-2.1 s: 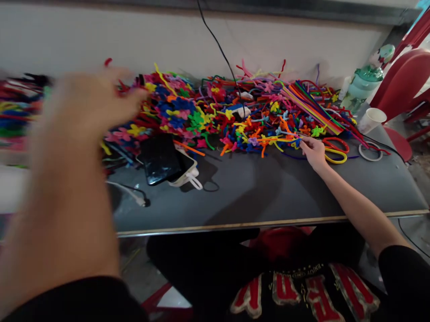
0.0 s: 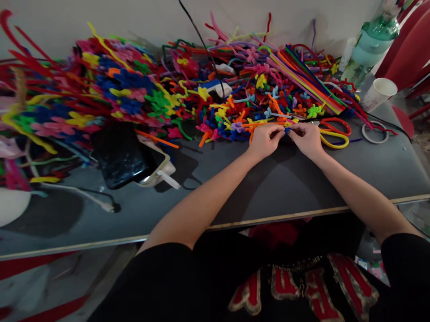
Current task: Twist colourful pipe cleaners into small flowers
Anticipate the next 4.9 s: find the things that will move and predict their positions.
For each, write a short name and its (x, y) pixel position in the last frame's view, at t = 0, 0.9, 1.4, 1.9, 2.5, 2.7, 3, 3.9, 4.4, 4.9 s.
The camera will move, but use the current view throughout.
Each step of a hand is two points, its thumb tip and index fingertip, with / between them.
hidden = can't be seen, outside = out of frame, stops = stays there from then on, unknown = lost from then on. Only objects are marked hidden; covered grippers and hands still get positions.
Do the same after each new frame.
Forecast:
blue pipe cleaner flower: (287, 131) (288, 126) (287, 128) (288, 126) (288, 130) (286, 127) (284, 122) (289, 129) (288, 128) (288, 131)
left hand: (283, 133)/(285, 135) (284, 127)/(285, 128) (283, 131)/(282, 133) (284, 131)/(283, 132) (284, 129)/(285, 134) (282, 128)/(283, 131) (277, 123)/(279, 126) (289, 131)/(285, 133) (286, 129)/(283, 131) (286, 130)/(286, 135)
right hand: (285, 130)/(285, 131) (286, 128)/(283, 125) (288, 130)/(281, 124) (287, 128)/(286, 123) (287, 131)/(283, 127) (287, 128)/(284, 123) (285, 127)/(286, 121) (285, 130)/(285, 130) stops

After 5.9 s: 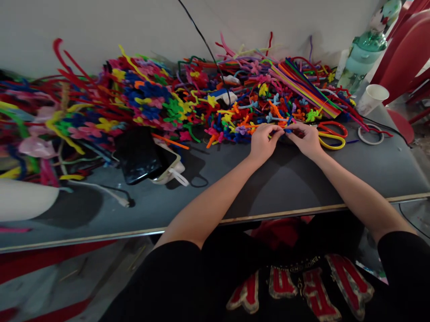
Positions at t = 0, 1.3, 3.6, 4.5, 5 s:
blue pipe cleaner flower: (286, 131) (296, 128) (292, 129) (297, 129) (298, 128)
left hand: (283, 129)/(282, 133) (263, 129)/(268, 128) (215, 91)/(199, 76) unknown
right hand: (286, 133)/(284, 129) (295, 127)/(293, 125) (292, 129)/(290, 128) (294, 128)/(294, 126) (295, 127)/(296, 124)

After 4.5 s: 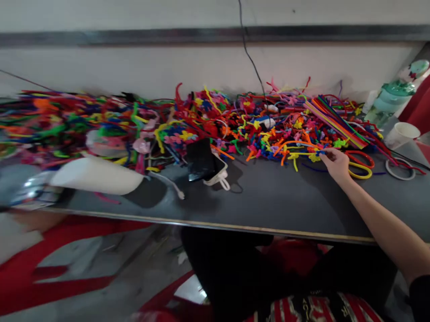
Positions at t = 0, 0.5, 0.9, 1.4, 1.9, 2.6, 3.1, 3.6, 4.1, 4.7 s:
blue pipe cleaner flower: (322, 154) (323, 152) (319, 150) (316, 153) (316, 152) (314, 149) (315, 149) (314, 150) (312, 152) (309, 152)
right hand: (320, 153)/(320, 150) (321, 152)/(321, 149) (319, 153)/(318, 151) (315, 152)/(315, 155) (314, 153)/(312, 153) (317, 152)/(315, 152) (319, 151)/(318, 152) (316, 153)/(315, 153) (314, 155)/(312, 158) (308, 155)/(306, 150)

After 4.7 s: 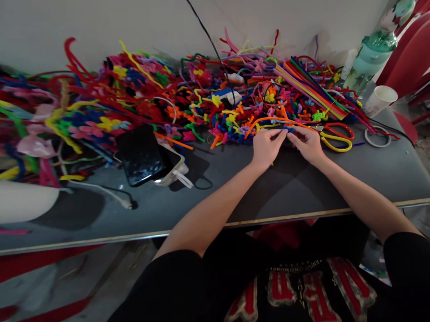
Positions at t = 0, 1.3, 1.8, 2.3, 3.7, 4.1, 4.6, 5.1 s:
blue pipe cleaner flower: (288, 130) (292, 130) (296, 130) (298, 130) (300, 127) (294, 129) (290, 134) (289, 133)
yellow pipe cleaner with flower: hidden (274, 144) (274, 144) (274, 144) (287, 136) (272, 128) (266, 125) (266, 125)
long orange pipe cleaner: (265, 119) (265, 119) (265, 119) (265, 119) (265, 121) (263, 113) (258, 113) (258, 113)
right hand: (287, 134)/(285, 128) (291, 131)/(289, 130) (294, 130)/(294, 132) (295, 131)/(296, 132) (301, 125)/(300, 125) (294, 131)/(295, 130) (291, 136)/(293, 134) (291, 134)/(292, 133)

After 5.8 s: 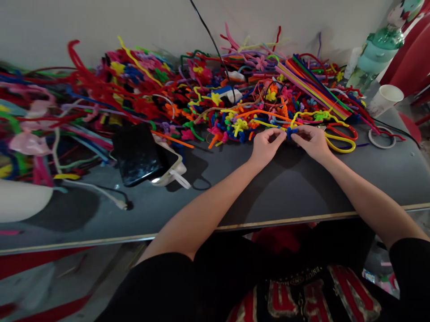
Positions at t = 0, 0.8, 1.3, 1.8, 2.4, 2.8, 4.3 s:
right hand: (291, 136)/(290, 132) (289, 139)/(290, 138) (287, 140)/(290, 141) (291, 137)/(290, 135) (291, 137)/(289, 138) (292, 137)/(288, 139) (292, 135)/(291, 136)

